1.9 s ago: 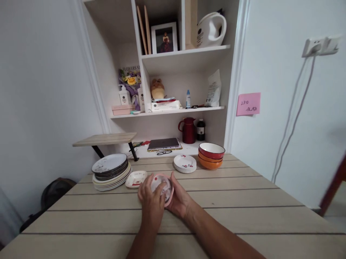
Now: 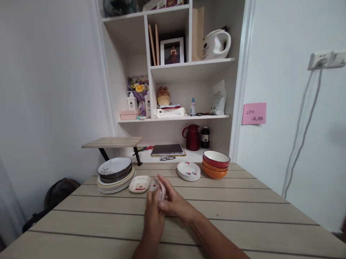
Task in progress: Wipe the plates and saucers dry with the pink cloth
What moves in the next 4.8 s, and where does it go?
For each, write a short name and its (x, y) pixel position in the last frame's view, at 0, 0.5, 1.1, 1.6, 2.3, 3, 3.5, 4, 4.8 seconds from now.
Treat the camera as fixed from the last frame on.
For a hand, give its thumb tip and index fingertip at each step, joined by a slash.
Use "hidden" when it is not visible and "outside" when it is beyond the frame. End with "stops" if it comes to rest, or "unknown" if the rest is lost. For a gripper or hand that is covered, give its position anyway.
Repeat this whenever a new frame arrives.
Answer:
pink square saucer: (158, 190) (163, 189) (174, 191) (165, 189) (172, 190) (175, 192) (167, 187) (176, 193) (175, 191)
pink cloth: (159, 192) (159, 197) (173, 192) (163, 193) (170, 190) (173, 191) (166, 191) (173, 192) (173, 188)
left hand: (163, 202)/(162, 187) (165, 197)/(164, 188) (179, 210)/(180, 194) (165, 198)/(167, 187) (177, 205)/(179, 191) (182, 208)/(185, 195) (171, 200)/(171, 186) (180, 207)/(186, 195) (180, 207)/(184, 192)

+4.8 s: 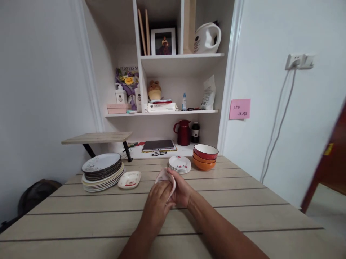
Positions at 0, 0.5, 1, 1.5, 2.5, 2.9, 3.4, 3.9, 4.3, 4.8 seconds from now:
pink square saucer: (166, 184) (161, 181) (168, 186) (160, 183) (162, 184) (155, 183) (165, 187) (156, 181) (166, 186) (161, 181)
pink cloth: (164, 181) (157, 184) (165, 185) (157, 184) (161, 183) (155, 184) (163, 186) (156, 186) (166, 188) (160, 187)
left hand: (170, 200)/(174, 184) (162, 194)/(162, 179) (171, 200)/(178, 190) (164, 195)/(165, 181) (168, 197)/(172, 185) (161, 193)/(163, 183) (172, 201)/(179, 193) (162, 193)/(164, 182) (172, 200)/(177, 189) (162, 194)/(162, 181)
right hand: (167, 169)/(158, 183) (160, 179)/(160, 166) (169, 167)/(161, 182) (160, 178)/(161, 166) (165, 172)/(158, 182) (163, 173)/(156, 172) (170, 165)/(161, 182) (164, 177)/(157, 167) (170, 165)/(158, 179) (165, 181)/(157, 169)

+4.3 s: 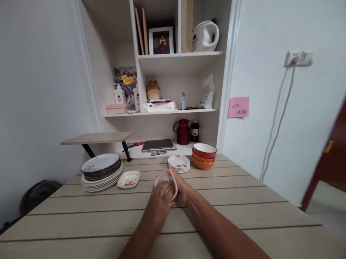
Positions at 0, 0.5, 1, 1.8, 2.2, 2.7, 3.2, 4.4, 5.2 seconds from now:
pink square saucer: (166, 185) (160, 180) (164, 184) (162, 186) (156, 181) (160, 186) (152, 182) (165, 182) (164, 187)
pink cloth: (165, 187) (159, 186) (166, 189) (161, 187) (158, 191) (161, 190) (155, 192) (165, 198) (169, 206)
left hand: (172, 199)/(176, 188) (161, 193)/(162, 180) (167, 197)/(174, 185) (168, 200)/(173, 185) (160, 193)/(163, 180) (166, 199)/(169, 181) (157, 192)/(158, 180) (166, 197)/(168, 182) (168, 200)/(176, 189)
right hand: (169, 164)/(158, 178) (165, 180)/(156, 169) (170, 166)/(158, 184) (168, 167)/(158, 183) (163, 177)/(155, 172) (165, 171)/(157, 182) (159, 175)/(149, 178) (167, 168)/(159, 169) (167, 168)/(160, 184)

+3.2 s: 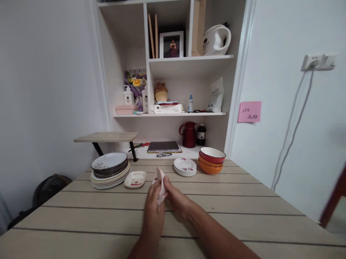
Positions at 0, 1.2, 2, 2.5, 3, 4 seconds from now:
pink square saucer: (159, 183) (171, 184) (171, 189) (166, 187) (169, 185) (167, 189)
pink cloth: (161, 194) (172, 201) (175, 209) (167, 202) (173, 204) (170, 198)
left hand: (164, 194)/(165, 182) (172, 199)/(175, 185) (174, 202)/(183, 193) (169, 198)/(169, 184) (173, 198)/(178, 188) (173, 200)/(175, 192)
right hand: (166, 177)/(156, 179) (174, 170)/(166, 171) (174, 170)/(166, 186) (164, 183)/(165, 170) (174, 170)/(163, 181) (171, 175)/(165, 172)

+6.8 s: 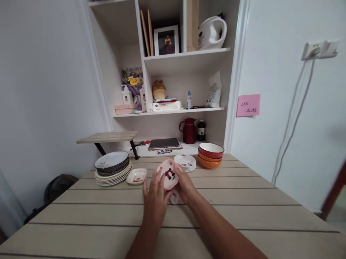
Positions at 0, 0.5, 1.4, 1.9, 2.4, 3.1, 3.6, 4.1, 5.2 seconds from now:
pink square saucer: (168, 176) (146, 179) (161, 185) (161, 186) (153, 182) (158, 183) (150, 181) (164, 191) (160, 185)
pink cloth: (175, 198) (175, 198) (168, 175) (161, 177) (154, 179) (170, 173) hidden hidden (167, 172)
left hand: (165, 189)/(162, 175) (152, 185)/(149, 179) (164, 188)/(164, 179) (168, 191)/(167, 182) (167, 192)/(166, 183) (151, 184)/(154, 171) (145, 183)/(148, 171) (163, 187)/(167, 181) (154, 184)/(157, 174)
right hand: (174, 164)/(173, 163) (175, 163)/(171, 163) (170, 174)/(166, 168) unknown

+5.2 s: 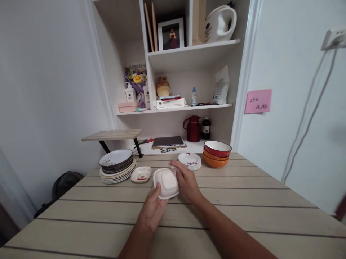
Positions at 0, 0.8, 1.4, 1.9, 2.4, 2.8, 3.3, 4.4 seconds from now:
pink square saucer: (166, 183) (167, 182) (167, 181) (173, 183) (188, 167) (174, 184) (179, 180) (179, 181)
pink cloth: (174, 170) (169, 191) (187, 215) (187, 215) (194, 216) (174, 174) (182, 179) (179, 180)
right hand: (175, 170)/(168, 163) (169, 180)/(160, 183) (177, 167)/(173, 167) (179, 174)/(169, 166) (193, 161)/(189, 156) (177, 169)/(171, 164) (182, 161)/(173, 165) (179, 162)/(168, 169)

